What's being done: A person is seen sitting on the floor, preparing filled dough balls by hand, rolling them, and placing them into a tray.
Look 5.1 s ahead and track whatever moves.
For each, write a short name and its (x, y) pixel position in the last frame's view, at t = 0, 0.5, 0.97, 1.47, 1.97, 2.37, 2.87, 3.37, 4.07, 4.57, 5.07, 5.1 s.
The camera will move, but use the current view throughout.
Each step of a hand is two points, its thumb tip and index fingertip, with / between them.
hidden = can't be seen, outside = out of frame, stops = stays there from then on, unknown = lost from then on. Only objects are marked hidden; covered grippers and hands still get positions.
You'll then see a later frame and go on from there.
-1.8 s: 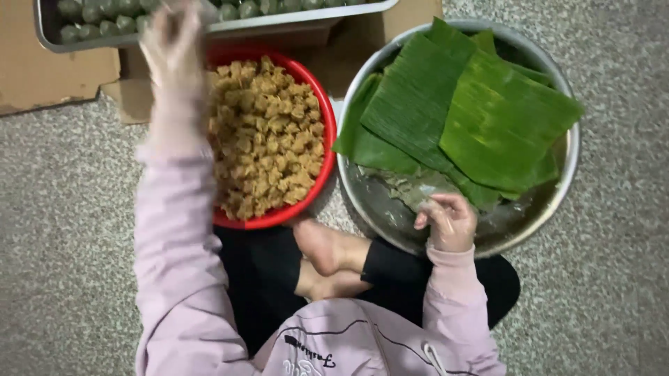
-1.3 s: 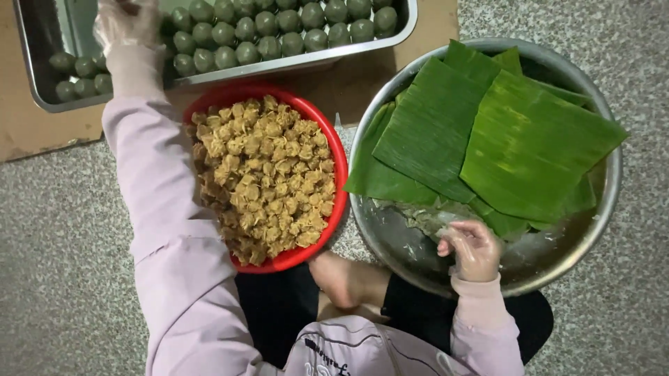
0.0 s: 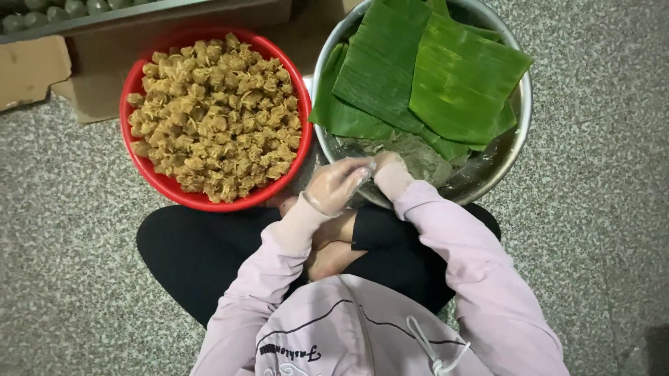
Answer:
green filled dough ball: hidden (384, 163) (388, 176) (393, 167) hidden hidden hidden (320, 200) (271, 179) (294, 184) (346, 198) (349, 199)
yellow filling lump: hidden hidden hidden hidden hidden hidden hidden hidden (279, 97) (295, 182) (346, 203) (349, 203)
left hand: (364, 174)/(370, 163) (376, 150)/(379, 149) (387, 163)/(392, 159) (366, 149)/(378, 158) (355, 162)/(380, 120) (365, 151)/(392, 147) (379, 208)/(379, 193) (307, 198)/(322, 190) (274, 177)/(274, 166) (286, 185)/(295, 168) (344, 212)/(350, 189) (345, 213)/(351, 189)
right hand: (383, 171)/(384, 170) (384, 177)/(380, 151) (384, 187)/(386, 164) (410, 171)/(411, 162) (371, 156)/(397, 124) (380, 173)/(390, 126) (374, 180)/(378, 142) (313, 209)/(313, 180) (271, 102)/(272, 84) (292, 192)/(289, 171) (337, 218)/(342, 185) (338, 218)/(345, 187)

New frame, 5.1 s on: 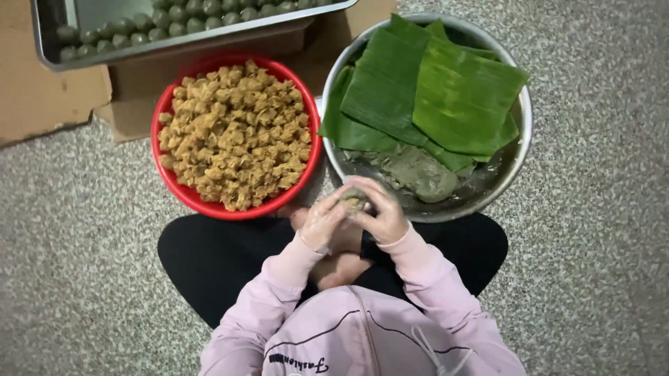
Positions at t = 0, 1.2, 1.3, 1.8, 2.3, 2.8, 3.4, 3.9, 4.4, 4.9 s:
left hand: (351, 212)/(356, 190) (359, 201)/(362, 180) (348, 193)/(360, 182) (345, 191)/(369, 188) (359, 201)/(362, 185) (361, 204)/(361, 191) (367, 219)/(357, 188) (360, 208)/(354, 188) (345, 203)/(358, 191) (352, 195)/(354, 182)
right hand: (344, 216)/(350, 187) (348, 220)/(361, 189) (353, 217)/(362, 189) (354, 211)/(364, 187) (357, 207)/(365, 188) (367, 202)/(370, 185) (369, 202)/(367, 186) (356, 207)/(359, 199) (382, 186)/(382, 168) (358, 201)/(354, 191)

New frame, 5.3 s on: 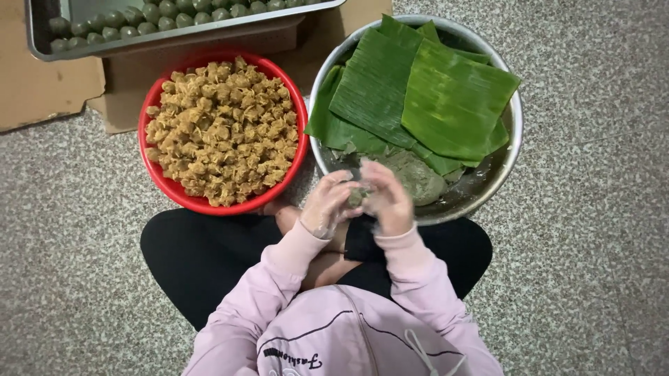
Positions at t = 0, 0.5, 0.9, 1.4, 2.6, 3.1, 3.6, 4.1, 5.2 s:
green filled dough ball: (355, 195) (351, 184) (368, 193) (366, 193) (368, 196) (368, 197) (360, 199) (357, 189) (378, 180)
left hand: (348, 190)/(346, 174) (339, 174)/(355, 167) (361, 194)/(370, 183) (358, 189)/(362, 180) (375, 210)/(368, 188) (368, 209)/(364, 186) (349, 185)/(361, 190) (352, 174)/(367, 179) (357, 158)/(385, 157)
right hand: (365, 192)/(363, 179) (381, 191)/(381, 177) (363, 197)/(364, 183) (369, 194)/(371, 185) (376, 196)/(374, 188) (377, 201)/(373, 186) (360, 216)/(372, 184) (397, 187)/(396, 170) (408, 167)/(419, 140)

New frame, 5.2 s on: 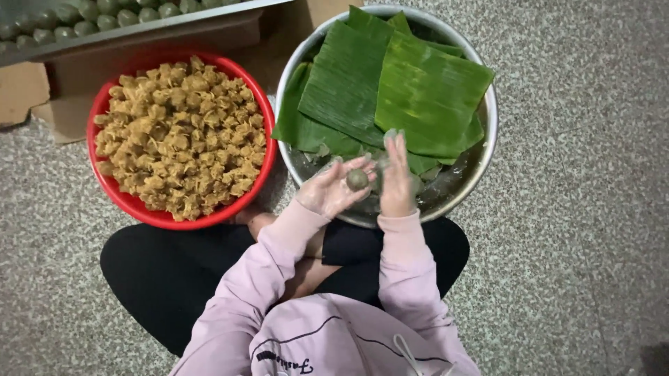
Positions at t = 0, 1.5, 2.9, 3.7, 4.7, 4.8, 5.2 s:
green filled dough ball: (358, 180) (348, 177) (354, 186) (352, 191) (82, 5) outside hidden
left hand: (334, 159)/(364, 155) (346, 183)/(338, 156) (358, 197)/(357, 172) (351, 191)/(355, 173) (130, 43)/(135, 35) outside outside
right hand: (387, 165)/(397, 137) (352, 196)/(366, 159) (358, 186)/(362, 175) (359, 193)/(364, 188) (400, 172)/(403, 166) (398, 170)/(402, 163) (401, 161)/(405, 153)

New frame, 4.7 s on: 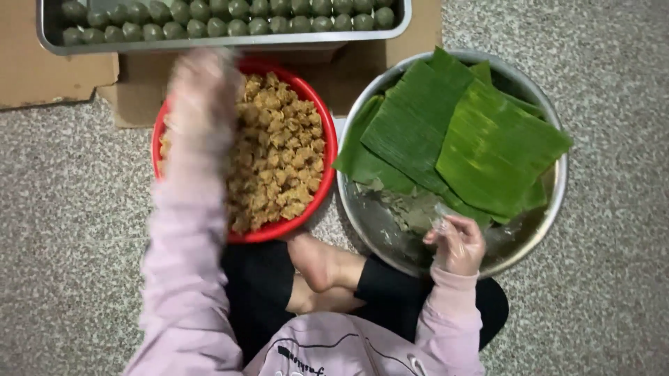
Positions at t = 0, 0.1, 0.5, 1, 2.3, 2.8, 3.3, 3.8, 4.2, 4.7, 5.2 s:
green filled dough ball: (179, 28) (159, 9) hidden hidden (187, 8) stops
green dough piece: hidden hidden hidden hidden hidden hidden hidden (404, 220) (395, 226) (385, 234) (374, 241)
left hand: (216, 63)/(222, 54) (162, 5)/outside outside unknown
right hand: (446, 224)/(451, 218) (445, 221)/(451, 215) (448, 210)/(453, 203) (421, 193)/(424, 183) (403, 215)/(399, 210) (396, 216)/(396, 220) (402, 233)/(408, 219) (401, 204)/(413, 176) (460, 212)/(438, 182) (388, 219)/(413, 185) (371, 245)/(372, 218)

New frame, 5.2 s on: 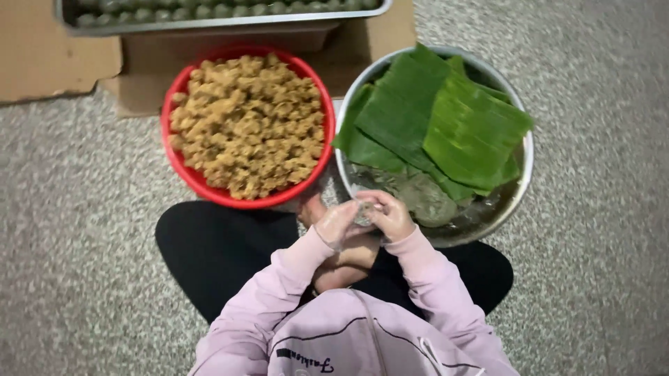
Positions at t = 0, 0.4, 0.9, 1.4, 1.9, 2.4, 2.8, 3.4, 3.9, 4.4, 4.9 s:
green dough piece: (365, 210) (324, 192) (187, 172) (259, 178) (355, 197) (375, 203) (384, 202) (370, 203) (372, 203) (376, 210) (386, 214)
yellow filling lump: hidden hidden hidden (285, 168) (359, 206) (375, 210) (384, 206) (370, 207) (370, 202) (375, 210) hidden
left hand: (356, 204)/(368, 200) (324, 201)/(323, 180) (185, 168)/(179, 154) (268, 187)/(257, 158) (355, 205)/(367, 190) (377, 218)/(378, 186) (381, 218)/(379, 194) (370, 224)/(370, 199) (366, 212)/(368, 194) (370, 210)/(379, 193) (378, 215)/(386, 206)
right hand: (363, 213)/(360, 190) (317, 199)/(321, 182) (239, 166)/(226, 144) (277, 181)/(283, 158) (351, 212)/(361, 195) (369, 220)/(384, 195) (376, 218)/(390, 198) (372, 215)/(374, 193) (367, 216)/(379, 200) (368, 223)/(385, 194) (373, 225)/(385, 206)

